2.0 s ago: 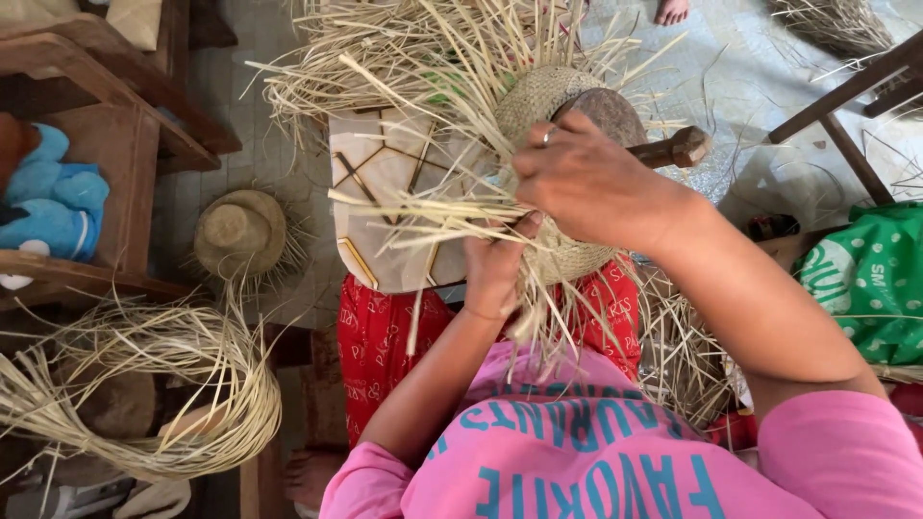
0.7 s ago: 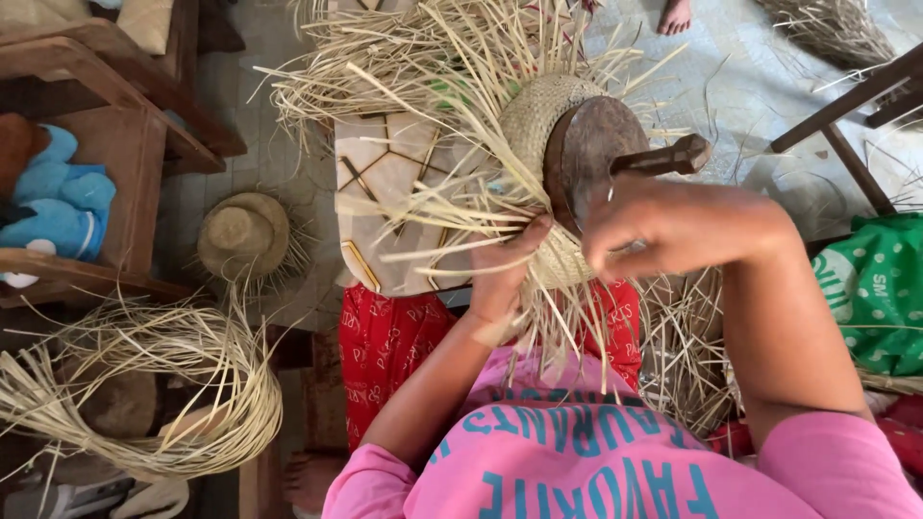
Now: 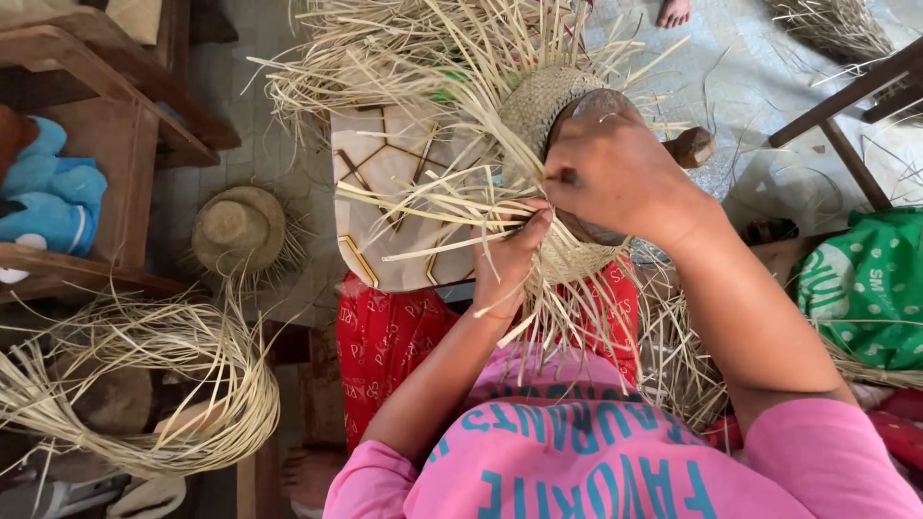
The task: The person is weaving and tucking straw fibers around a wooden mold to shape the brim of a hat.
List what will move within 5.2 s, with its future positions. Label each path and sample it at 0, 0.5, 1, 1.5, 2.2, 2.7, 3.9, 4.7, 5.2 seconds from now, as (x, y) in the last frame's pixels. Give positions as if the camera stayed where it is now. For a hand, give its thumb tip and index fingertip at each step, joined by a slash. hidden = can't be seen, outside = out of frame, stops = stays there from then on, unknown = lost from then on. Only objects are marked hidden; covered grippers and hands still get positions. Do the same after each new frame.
left hand: (552, 214)/(543, 200) (543, 223)/(505, 186) (535, 212)/(525, 208) (390, 154)/(390, 164) (389, 283)/(372, 266) (546, 254)/(520, 224) (527, 245)/(500, 206) (526, 248)/(505, 218) (510, 271)/(507, 258)
right hand: (551, 186)/(559, 187) (470, 169)/(452, 177) (537, 303)/(523, 319) (579, 288)/(551, 289) (568, 262)/(564, 255) (573, 249)/(572, 245) (562, 238)/(524, 221) (537, 235)/(537, 241) (546, 236)/(537, 241)

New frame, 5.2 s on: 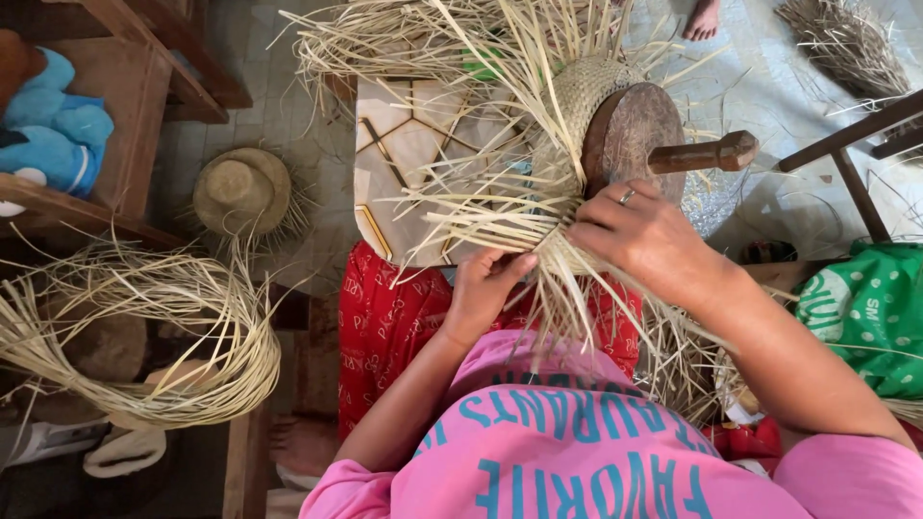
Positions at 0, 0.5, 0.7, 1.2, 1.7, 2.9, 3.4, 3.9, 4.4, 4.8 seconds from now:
left hand: (530, 263)/(527, 250) (539, 271)/(534, 258) (538, 275)/(533, 263) (531, 263)/(533, 254) (539, 267)/(538, 260) (535, 265)/(532, 276) (539, 263)/(538, 260) (543, 255)/(542, 254) (550, 262)/(548, 249) (547, 265)/(539, 276)
right hand: (580, 229)/(570, 233) (546, 252)/(536, 250) (527, 257)/(518, 252) (558, 275)/(540, 279) (523, 266)/(514, 262) (526, 258)/(521, 252) (524, 258)/(527, 253) (569, 255)/(563, 242) (563, 228)/(558, 226) (524, 263)/(524, 245)

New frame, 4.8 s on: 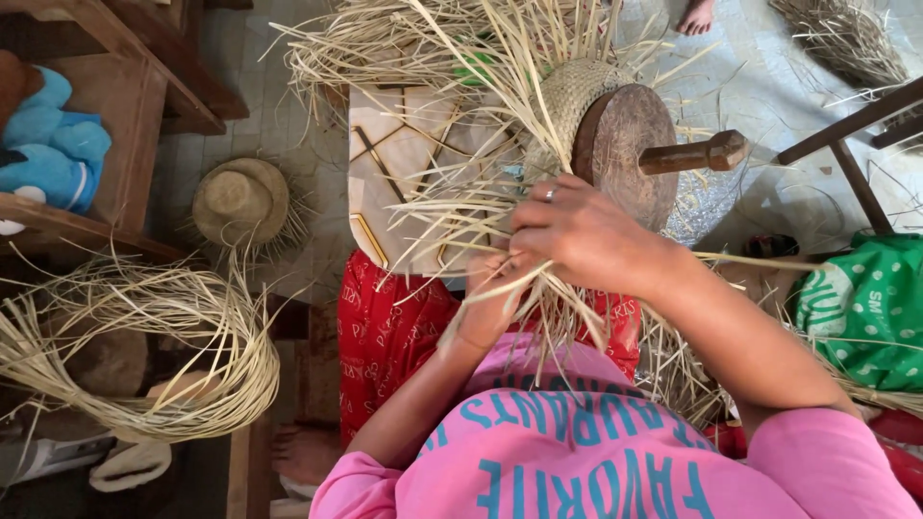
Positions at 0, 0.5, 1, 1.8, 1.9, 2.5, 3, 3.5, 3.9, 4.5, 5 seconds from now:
left hand: (541, 265)/(533, 276) (533, 257)/(529, 253) (535, 257)/(531, 240) (546, 241)/(544, 230) (546, 239)/(546, 226) (543, 248)/(545, 236) (542, 246)/(539, 236) (541, 243)/(538, 229) (548, 238)/(544, 223) (554, 239)/(552, 227) (546, 248)/(542, 234)
right hand: (516, 264)/(516, 246) (539, 244)/(522, 246) (520, 246)/(513, 235) (576, 236)/(545, 239) (577, 237)/(545, 241) (533, 227)/(534, 222) (534, 238)/(524, 233) (551, 260)/(538, 260) (572, 244)/(560, 237) (561, 201)/(553, 211) (544, 227)/(543, 230)

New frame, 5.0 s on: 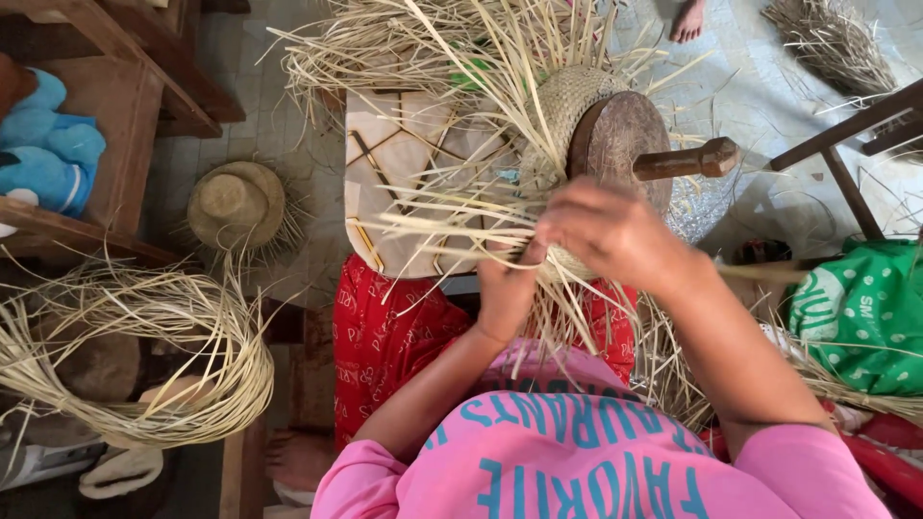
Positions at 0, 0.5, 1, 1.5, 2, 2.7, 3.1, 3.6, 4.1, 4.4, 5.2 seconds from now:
left hand: (541, 251)/(538, 237) (529, 234)/(521, 227) (572, 287)/(573, 238) (594, 287)/(589, 243) (597, 285)/(596, 248) (605, 298)/(616, 255) (554, 266)/(572, 224) (603, 335)/(613, 328) (564, 374)/(585, 365) (438, 358)/(452, 335) (439, 377)/(454, 355)
right hand: (538, 230)/(537, 233) (584, 327)/(571, 324) (682, 257)/(679, 237) (571, 188)/(568, 190) (555, 192)/(559, 206) (526, 374)/(498, 344) (601, 179)/(602, 159) (559, 198)/(562, 211) (552, 171)/(545, 173) (547, 214)/(539, 208) (603, 300)/(592, 289)

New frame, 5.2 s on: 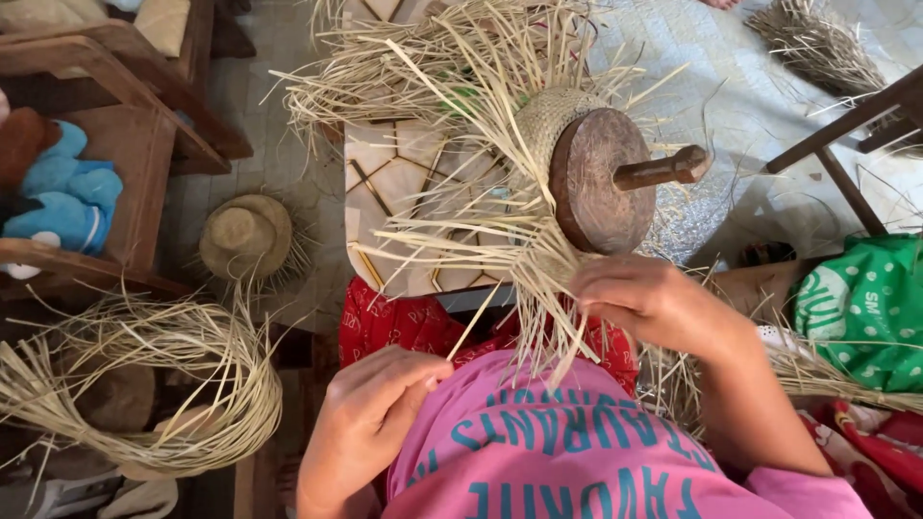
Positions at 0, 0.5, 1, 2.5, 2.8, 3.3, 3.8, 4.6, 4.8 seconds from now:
partly woven straw hat on wooden mold: (574, 187) (584, 195) (597, 194) (599, 194) (595, 193) (595, 199) (586, 191) stops
left hand: (434, 390)/(447, 368) (414, 393)/(416, 378) (392, 332)/(388, 319) (285, 80)/(153, 89) (556, 237)/(566, 207) (359, 137)/(301, 103) (498, 320)/(485, 298) (534, 249)/(525, 250) (539, 260)/(518, 247)
right hand: (593, 312)/(582, 301) (702, 300)/(691, 280) (572, 227)/(564, 209) (570, 243)/(566, 237) (563, 243)/(561, 233) (558, 244)/(560, 243) (559, 248)/(557, 247) (527, 402)/(513, 398) (481, 373)/(477, 383)

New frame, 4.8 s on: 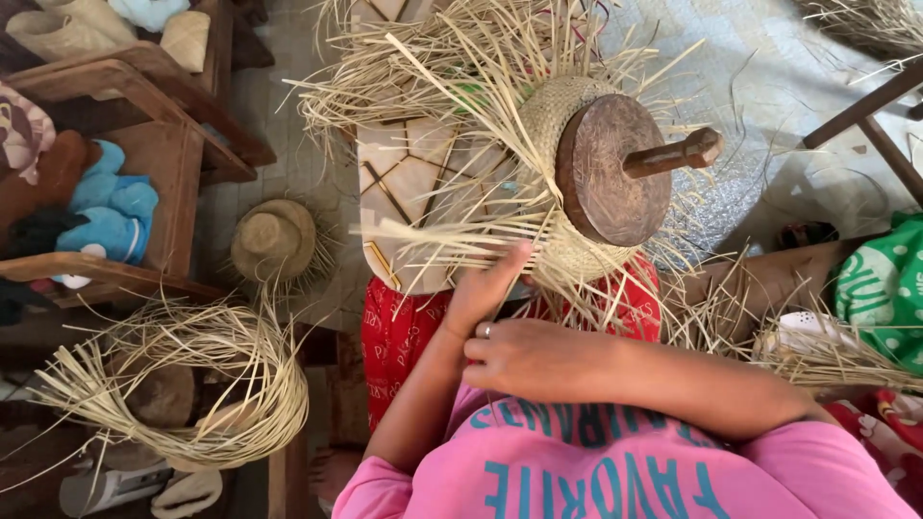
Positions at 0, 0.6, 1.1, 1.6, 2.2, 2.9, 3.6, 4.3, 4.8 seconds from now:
left hand: (545, 251)/(525, 238) (534, 273)/(517, 275) (530, 275)/(520, 272) (517, 263)/(514, 252) (520, 267)/(516, 260) (524, 264)/(518, 264) (529, 256)/(527, 264) (526, 268)/(518, 280) (536, 251)/(533, 247)
right hand: (488, 368)/(484, 378) (547, 194)/(528, 217) (531, 186)/(529, 198) (574, 174)/(565, 175) (560, 208)/(545, 214) (551, 197)/(562, 213) (543, 205)/(553, 216) (549, 206)/(554, 216) (557, 207)/(554, 215)

